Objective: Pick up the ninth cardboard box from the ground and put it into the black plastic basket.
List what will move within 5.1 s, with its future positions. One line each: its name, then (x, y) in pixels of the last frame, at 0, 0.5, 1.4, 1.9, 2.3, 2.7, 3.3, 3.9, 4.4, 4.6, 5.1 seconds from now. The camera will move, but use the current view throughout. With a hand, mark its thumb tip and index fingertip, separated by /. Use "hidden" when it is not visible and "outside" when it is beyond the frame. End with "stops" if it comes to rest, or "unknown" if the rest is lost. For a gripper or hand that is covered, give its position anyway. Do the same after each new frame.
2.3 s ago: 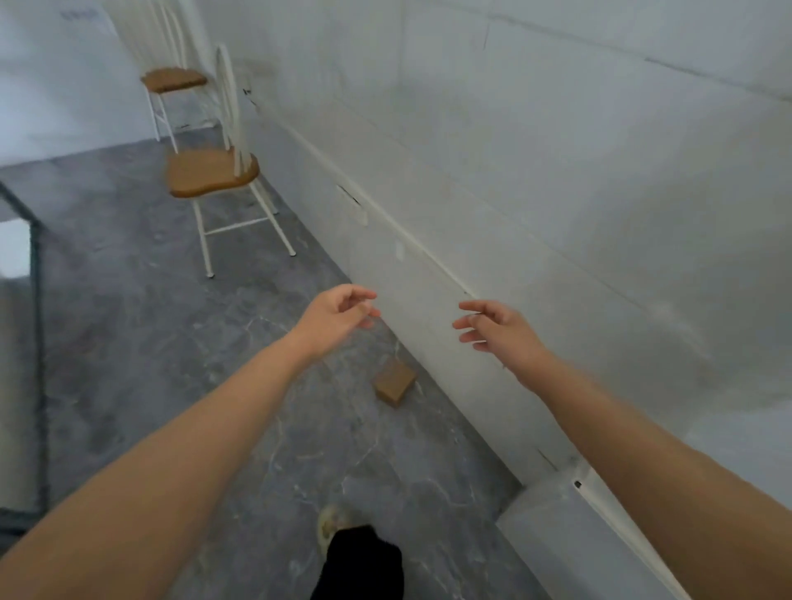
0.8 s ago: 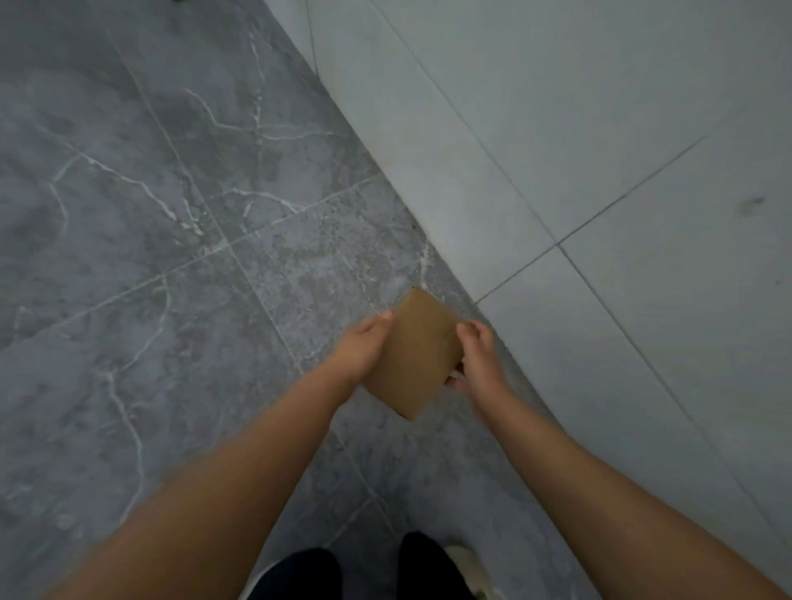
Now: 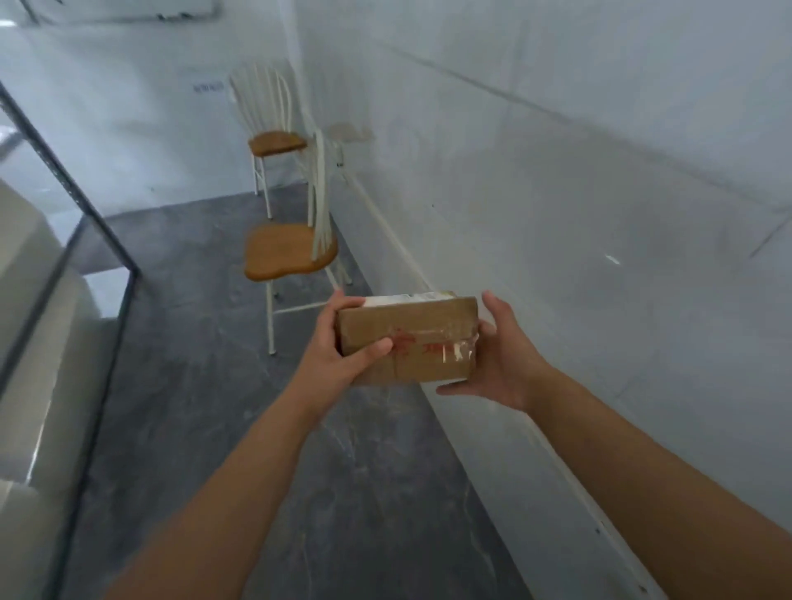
cardboard box with yellow-cornered white shipping label: (407, 339) (391, 288) outside hidden hidden hidden hidden hidden hidden hidden hidden
left hand: (393, 343)/(369, 300) (345, 284)/(338, 260) outside unknown
right hand: (474, 297)/(436, 321) (449, 273)/(436, 224) outside unknown

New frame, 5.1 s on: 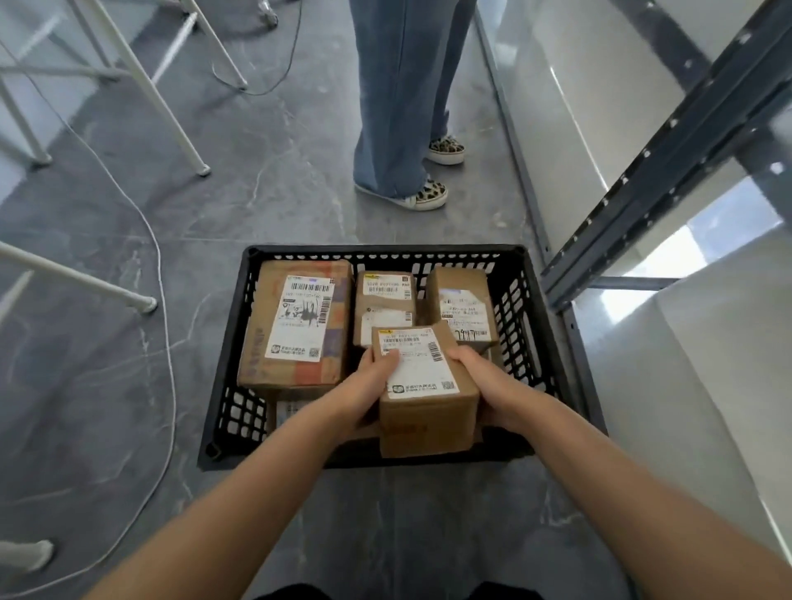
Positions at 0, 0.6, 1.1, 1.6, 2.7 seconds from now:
left hand: (398, 352)/(393, 346) (402, 380)/(378, 340) (399, 378)/(356, 346) (402, 350)/(360, 330) (358, 347)/(281, 311)
right hand: (446, 349)/(430, 371) (436, 371)/(444, 342) (441, 375)/(449, 347) (465, 333)/(482, 315) (456, 357)/(492, 313)

